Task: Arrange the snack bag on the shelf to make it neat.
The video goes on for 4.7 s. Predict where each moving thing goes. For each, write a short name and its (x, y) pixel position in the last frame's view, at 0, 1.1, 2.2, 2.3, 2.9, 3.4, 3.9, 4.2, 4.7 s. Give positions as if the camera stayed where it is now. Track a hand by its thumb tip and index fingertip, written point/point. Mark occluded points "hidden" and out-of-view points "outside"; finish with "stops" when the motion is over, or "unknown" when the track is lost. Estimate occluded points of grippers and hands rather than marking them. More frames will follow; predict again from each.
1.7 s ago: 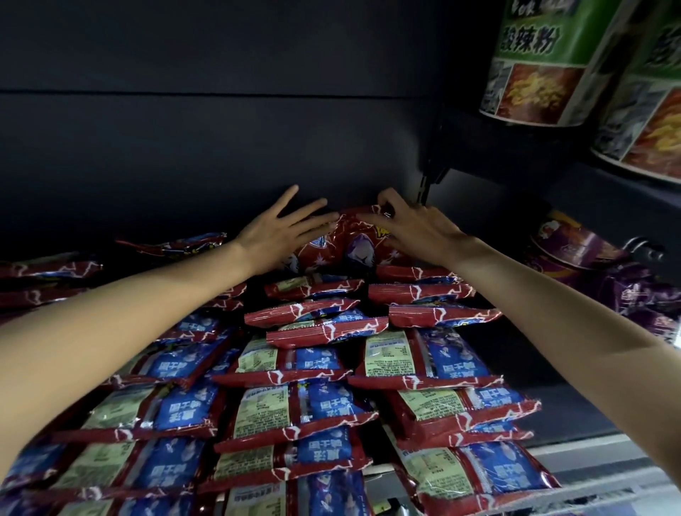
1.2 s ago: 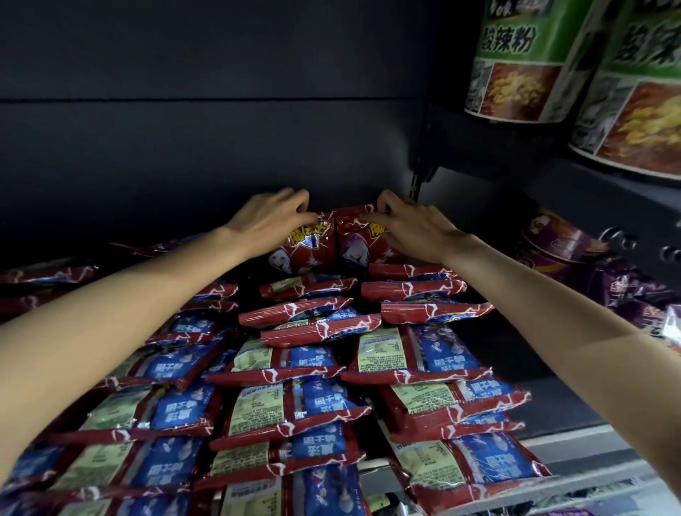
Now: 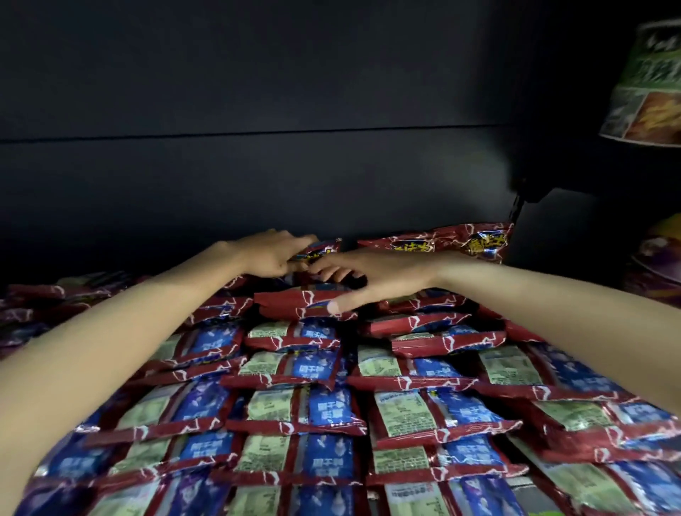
red snack bag: (309, 259) (321, 265) (318, 265) (317, 265) (312, 269) (321, 274) stops
red snack bag: hidden hidden hidden hidden (202, 284) (195, 266) (215, 258) (226, 271) (228, 270)
left hand: (311, 268)/(320, 246) (337, 262)/(339, 235) (288, 258)/(322, 239) (289, 257)/(323, 238) (267, 249)/(287, 248) (189, 328)/(201, 291) (203, 322)/(243, 291) (206, 330)/(245, 299) (167, 324)/(192, 296)
right hand: (328, 303)/(309, 269) (334, 322)/(310, 274) (384, 238)/(365, 215) (386, 238)/(379, 219) (360, 240)/(355, 226) (211, 266)/(187, 239) (247, 252)/(192, 233) (253, 263)/(208, 254) (250, 256)/(232, 247)

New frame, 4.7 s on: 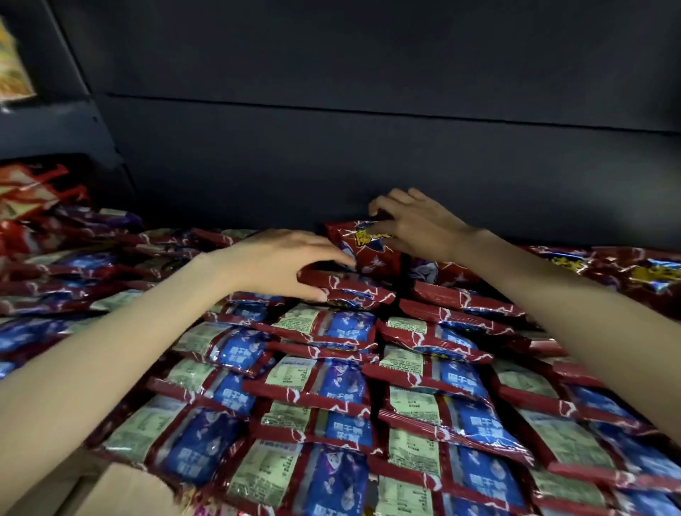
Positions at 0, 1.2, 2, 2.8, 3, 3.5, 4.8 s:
red snack bag: (229, 236) (277, 230) (288, 235) (292, 240) (264, 228) (245, 218) (245, 218)
red snack bag: (160, 237) (160, 237) (160, 237) (160, 237) (160, 237) (160, 210) (182, 217)
left hand: (324, 289)/(344, 267) (251, 279)/(292, 259) (276, 230)/(295, 215) (285, 241)/(323, 222) (214, 207)/(224, 204) (162, 264)/(181, 233) (152, 249)/(173, 235)
right hand: (386, 239)/(370, 226) (293, 221)/(281, 201) (333, 216)/(317, 206) (350, 238)/(339, 219) (260, 225)/(261, 210) (203, 200)/(193, 188) (245, 205)/(213, 199)

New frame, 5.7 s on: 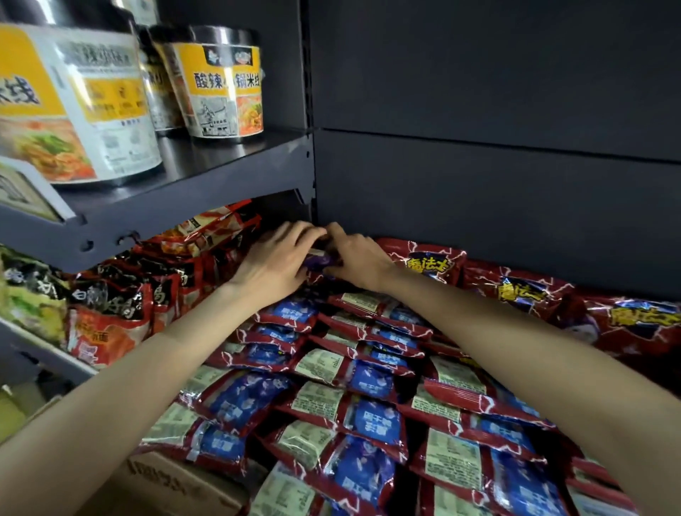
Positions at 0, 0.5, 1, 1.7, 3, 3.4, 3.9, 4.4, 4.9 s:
red snack bag: (317, 257) (297, 244) (335, 255) (336, 261) (340, 249) (340, 249) (340, 249) hidden hidden
red snack bag: (378, 310) (378, 310) (378, 310) (378, 310) (388, 282) (387, 297) (391, 292) (403, 285) (399, 287)
red snack bag: hidden (285, 274) (298, 279) (298, 291) (309, 278) (316, 278) (320, 280) (332, 274) (332, 276)
left hand: (303, 261)/(319, 227) (266, 240)/(250, 232) (303, 283)/(316, 265) (315, 291)/(322, 276) (310, 276)/(327, 250) (312, 272)/(335, 252) (326, 271)/(343, 250) (342, 251)/(350, 237) (329, 276)/(353, 238)
right hand: (327, 271)/(326, 236) (340, 238)/(336, 214) (318, 232)/(312, 205) (343, 240)/(320, 215) (381, 291)/(367, 236) (383, 306)/(362, 266) (393, 295)/(377, 259) (416, 247)/(394, 226) (390, 277)/(393, 237)

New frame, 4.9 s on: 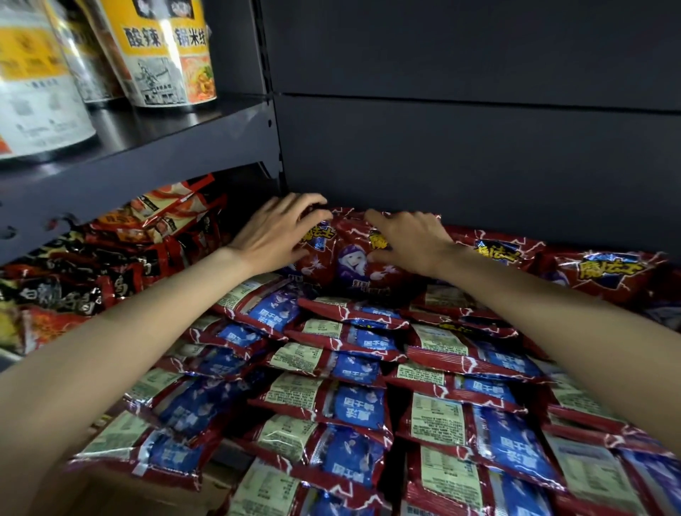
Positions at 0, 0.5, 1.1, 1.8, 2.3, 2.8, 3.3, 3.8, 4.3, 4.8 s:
red snack bag: (375, 259) (373, 265) (383, 262) (372, 262) (378, 261) (386, 263) (392, 258) stops
red snack bag: (306, 253) (306, 256) (296, 237) stops
red snack bag: (460, 300) (460, 300) (460, 300) (471, 285) (481, 270) (475, 287) (479, 312) stops
red snack bag: hidden hidden hidden (615, 336) (615, 336) (615, 336) (615, 336) (615, 336) (598, 296) (598, 293)
left hand: (304, 253)/(325, 212) (308, 255)/(328, 200) (353, 259)/(365, 217) (405, 253)/(412, 225) (372, 279)/(410, 229) (395, 265)/(427, 238) (407, 257)/(431, 226) (481, 256)/(479, 246) (544, 285)/(519, 265) (522, 295)/(533, 263)
right hand: (365, 249)/(366, 208) (360, 252)/(355, 206) (393, 234)/(386, 208) (487, 285)/(474, 269) (476, 277)/(461, 233) (485, 298)/(454, 259) (483, 253)/(486, 222) (624, 322)/(607, 300) (633, 254)/(626, 231) (586, 293)/(578, 247)

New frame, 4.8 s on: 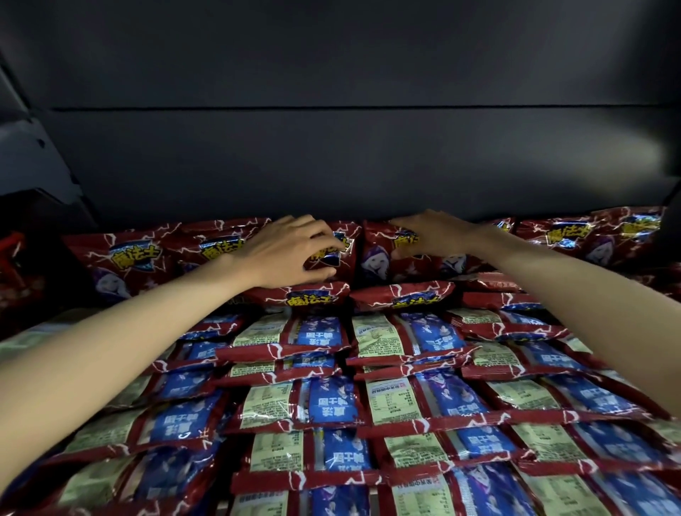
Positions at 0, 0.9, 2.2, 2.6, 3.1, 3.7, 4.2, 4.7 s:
red snack bag: (402, 253) (390, 256) (384, 255) (383, 255) (385, 249) stops
red snack bag: (492, 283) (492, 283) (481, 257) (469, 252) (481, 252) (480, 251) (479, 253) (478, 243)
red snack bag: hidden (627, 288) (627, 288) (627, 288) (627, 288) (596, 257) (623, 255) (666, 249)
red snack bag: (502, 301) (502, 301) (502, 301) (502, 301) (502, 301) (502, 301) (502, 301) (474, 292)
left hand: (338, 268)/(346, 239) (409, 256)/(413, 245) (403, 255)/(423, 228) (420, 248)/(431, 226) (437, 240)/(482, 216) (457, 260)/(487, 236) (457, 254)/(489, 232) (440, 259)/(484, 233)
right hand: (391, 255)/(384, 219) (494, 271)/(482, 250) (488, 267)/(465, 228) (465, 253)/(456, 222) (582, 261)/(566, 233) (553, 248)/(541, 225) (547, 234)/(547, 212) (486, 306)/(452, 285)

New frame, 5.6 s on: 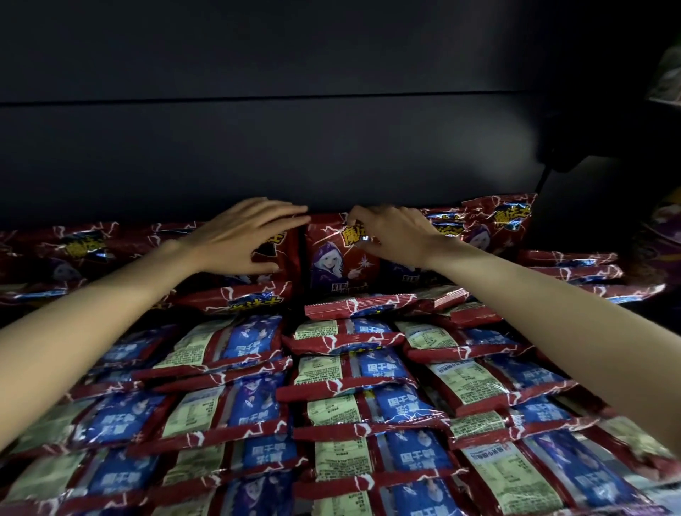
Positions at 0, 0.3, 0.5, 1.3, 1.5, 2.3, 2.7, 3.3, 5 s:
red snack bag: (426, 255) (426, 255) (426, 255) (424, 246) (444, 232) (444, 232) (444, 232) hidden hidden
red snack bag: (345, 257) (349, 253) (347, 255) (343, 259) (359, 245) stops
red snack bag: (567, 257) (567, 257) (567, 257) (567, 257) (598, 266) (532, 236) (521, 237) (526, 234) hidden
red snack bag: (442, 300) (442, 300) (442, 300) (442, 300) (442, 300) (435, 277) (430, 265) (423, 263) (426, 260)
red snack bag: (575, 273) (575, 273) (575, 273) (575, 273) (575, 273) (575, 273) (575, 273) outside (593, 247)
left hand: (284, 263)/(307, 211) (284, 258)/(303, 209) (280, 261)/(307, 211) (388, 243)/(387, 236) (437, 244)/(442, 233) (468, 277)/(475, 259) (461, 235)/(467, 228) (451, 250)/(465, 228) (445, 288)/(478, 233)
right hand: (356, 241)/(349, 216) (352, 246)/(337, 216) (364, 247)/(344, 227) (448, 227)/(443, 215) (537, 246)/(527, 238) (509, 213)/(503, 193) (504, 227)/(482, 209) (579, 271)/(557, 256) (518, 264)/(488, 226)

